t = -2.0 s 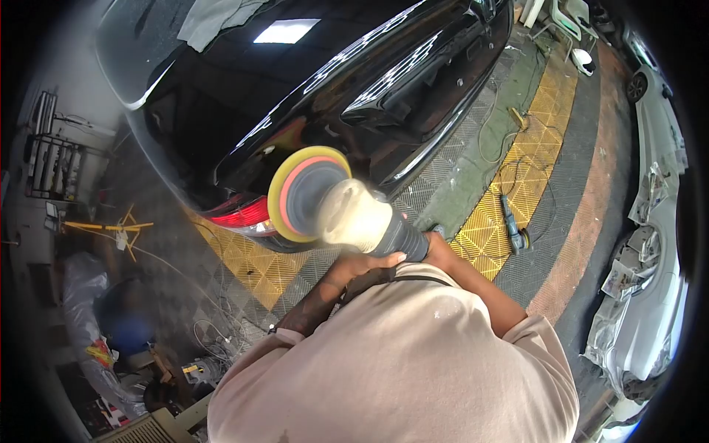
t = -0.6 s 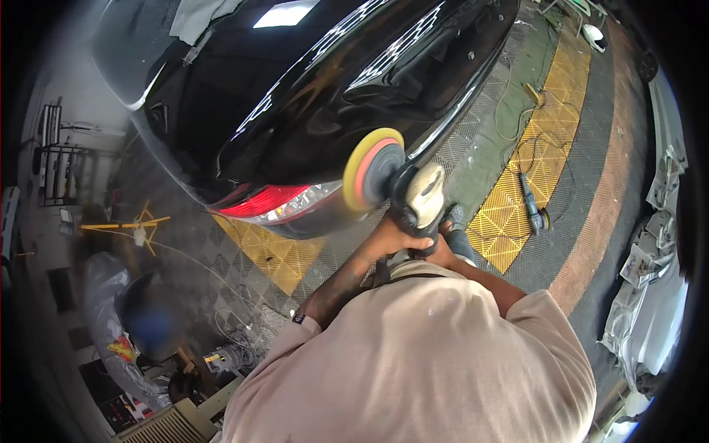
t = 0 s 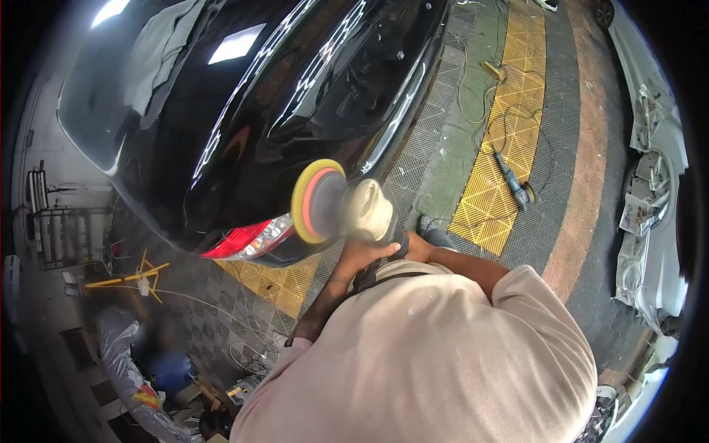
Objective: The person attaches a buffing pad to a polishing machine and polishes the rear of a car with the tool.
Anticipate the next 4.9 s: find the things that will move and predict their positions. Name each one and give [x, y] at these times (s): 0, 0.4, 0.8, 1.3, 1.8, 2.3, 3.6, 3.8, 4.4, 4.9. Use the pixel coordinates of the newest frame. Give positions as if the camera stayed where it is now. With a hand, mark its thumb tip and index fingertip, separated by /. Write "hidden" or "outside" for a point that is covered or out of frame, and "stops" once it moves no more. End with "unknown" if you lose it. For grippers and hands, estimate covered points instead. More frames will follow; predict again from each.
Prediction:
electric polisher with yellow buffing pad: [352, 208] [389, 181] [333, 209] [300, 240] [281, 240] [345, 190] [289, 217] [279, 249] [281, 234] [294, 226]
left hand: [397, 248]/[384, 214] [418, 228]/[408, 196] [367, 262]/[360, 218] [352, 275]/[342, 233] [349, 269]/[336, 222] [382, 246]/[378, 212] [355, 262]/[346, 215] [348, 272]/[333, 226] [346, 269]/[334, 222] [356, 264]/[346, 217]
right hand: [389, 260]/[382, 247] [399, 258]/[394, 244] [370, 265]/[366, 251] [371, 270]/[372, 250] [369, 260]/[372, 244] [377, 255]/[380, 240] [372, 256]/[373, 240] [372, 260]/[372, 244] [361, 263]/[359, 245] [373, 262]/[370, 248]

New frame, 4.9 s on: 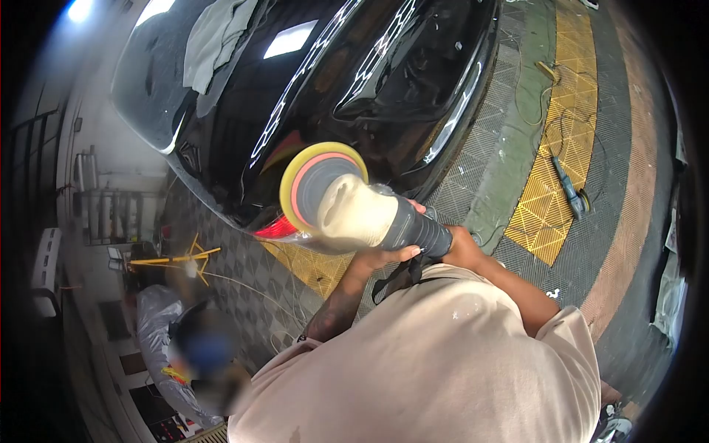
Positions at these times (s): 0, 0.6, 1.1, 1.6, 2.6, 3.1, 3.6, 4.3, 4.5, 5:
electric polisher with yellow buffing pad: [354, 209] [380, 190] [391, 185] [393, 197] [348, 214] [415, 190] [380, 203] [457, 161] [461, 144] [467, 105]
left hand: [416, 252]/[408, 202] [435, 240]/[429, 200] [434, 237]/[429, 201] [435, 241]/[430, 212] [405, 260]/[405, 222] [443, 239]/[441, 214] [428, 248]/[425, 221] [489, 205]/[484, 189] [501, 191]/[494, 174] [503, 146]/[494, 129]
right hand: [431, 254]/[429, 239] [436, 254]/[434, 241] [425, 252]/[425, 238] [424, 260]/[422, 247] [401, 263]/[401, 248] [420, 262]/[420, 247] [421, 266]/[419, 257] [463, 252]/[462, 238] [478, 239]/[475, 226] [472, 194]/[468, 182]

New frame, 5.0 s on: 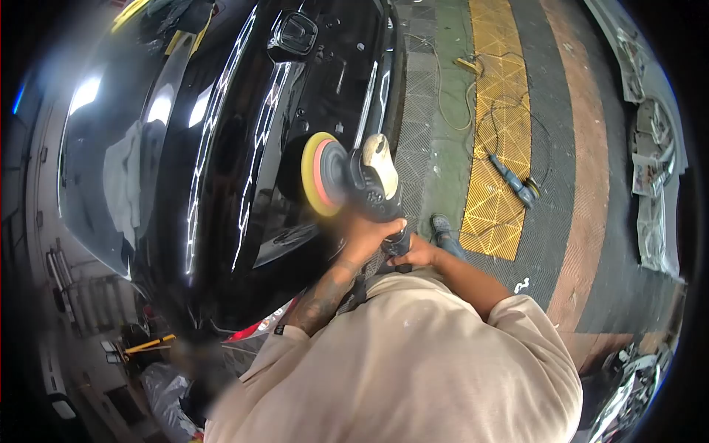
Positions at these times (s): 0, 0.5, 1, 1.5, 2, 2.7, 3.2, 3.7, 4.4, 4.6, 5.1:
electric polisher with yellow buffing pad: [363, 181] [379, 184] [381, 227] [349, 227] [346, 201] [338, 238] [336, 235] [349, 190] [343, 223] [331, 250] [344, 204]
left hand: [402, 224]/[393, 205] [431, 203]/[418, 183] [438, 235]/[424, 207] [400, 240]/[375, 215] [399, 234]/[383, 208] [402, 242]/[383, 221] [405, 237]/[386, 212] [403, 216]/[388, 193] [409, 229]/[390, 212] [401, 243]/[381, 224] [404, 225]/[387, 199]
right hand: [390, 263]/[385, 251] [448, 228]/[442, 219] [468, 247]/[459, 236] [406, 259]/[398, 251] [411, 253]/[404, 243] [423, 251]/[417, 245] [432, 244]/[423, 236] [419, 238]/[415, 230] [435, 241]/[424, 232] [433, 246]/[423, 237] [426, 240]/[420, 231]

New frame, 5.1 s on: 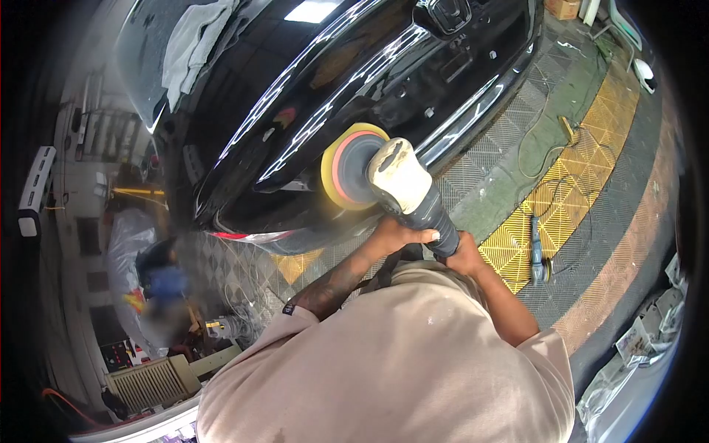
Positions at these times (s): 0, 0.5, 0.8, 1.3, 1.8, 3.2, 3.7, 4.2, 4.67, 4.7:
electric polisher with yellow buffing pad: [391, 181] [404, 175] [410, 180] [366, 202] [412, 188] [434, 184] [510, 130] [437, 197] [496, 139] [493, 141]
left hand: [431, 238]/[431, 204] [441, 234]/[439, 207] [451, 233]/[447, 207] [427, 244]/[423, 211] [453, 234]/[448, 208] [473, 231]/[474, 206] [550, 174]/[549, 157] [492, 212]/[484, 177] [525, 185]/[520, 164] [519, 189]/[514, 167]
right hand: [438, 257]/[438, 246] [439, 262]/[439, 250] [450, 264]/[449, 251] [440, 263]/[440, 249] [447, 266]/[446, 252] [482, 259]/[482, 246] [566, 226]/[566, 211] [538, 227]/[533, 214] [505, 221]/[504, 208] [497, 224]/[496, 210]

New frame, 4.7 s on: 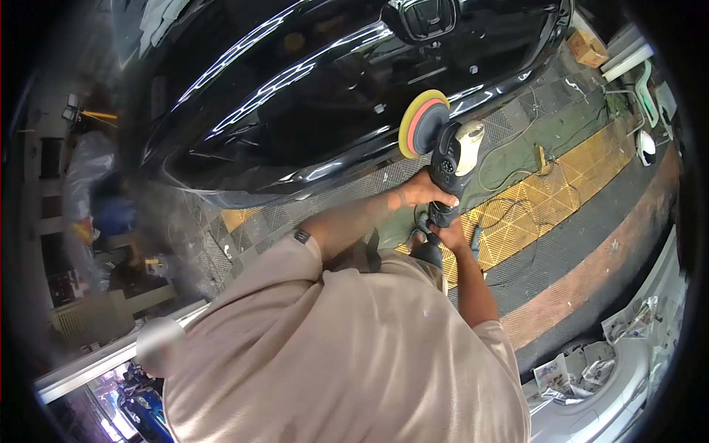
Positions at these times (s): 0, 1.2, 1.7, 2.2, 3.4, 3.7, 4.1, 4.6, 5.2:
electric polisher with yellow buffing pad: [446, 150] [408, 152] [436, 143] [493, 121] [537, 69] [542, 68] [529, 79] [538, 72] [492, 84]
left hand: [454, 205]/[458, 182] [417, 211]/[420, 188] [452, 195]/[452, 170] [491, 170]/[492, 152] [561, 122]/[560, 105] [576, 120]/[575, 102] [561, 128]/[560, 110] [565, 124]/[562, 105] [538, 135]/[532, 115]
right hand: [428, 228]/[432, 215] [390, 235]/[392, 222] [421, 223]/[421, 210] [450, 198]/[451, 183] [546, 153]/[547, 148] [553, 153]/[555, 146] [542, 160]/[543, 155] [539, 156]/[541, 151] [512, 165]/[511, 156]

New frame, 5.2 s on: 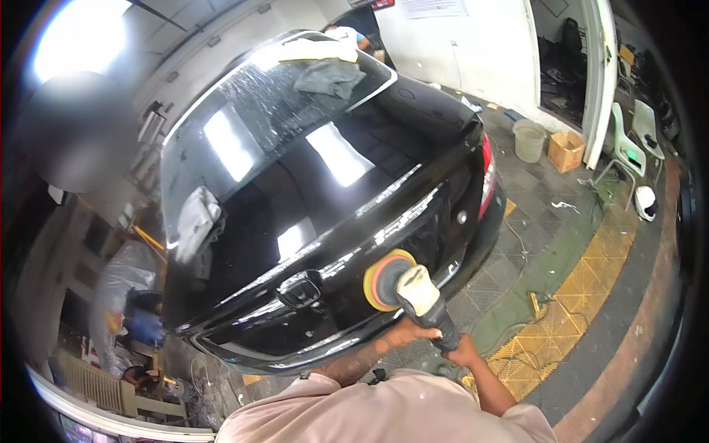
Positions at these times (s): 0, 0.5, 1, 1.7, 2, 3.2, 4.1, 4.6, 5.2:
electric polisher with yellow buffing pad: [412, 292] [420, 300] [459, 278] [470, 269] [472, 263] [494, 231] [493, 243] [463, 283] [476, 275]
left hand: [439, 335]/[443, 313] [436, 337]/[434, 307] [458, 316]/[452, 286] [493, 301]/[477, 275] [501, 294]/[491, 280] [510, 275]/[505, 253] [513, 280]/[505, 260] [475, 324]/[472, 299] [484, 312]/[481, 294]
right hand: [444, 353]/[448, 343] [435, 345]/[434, 335] [445, 313]/[444, 304] [471, 313]/[469, 305] [475, 327]/[472, 315] [489, 306]/[485, 295] [481, 321]/[480, 309] [448, 351]/[448, 340] [451, 345]/[451, 334]

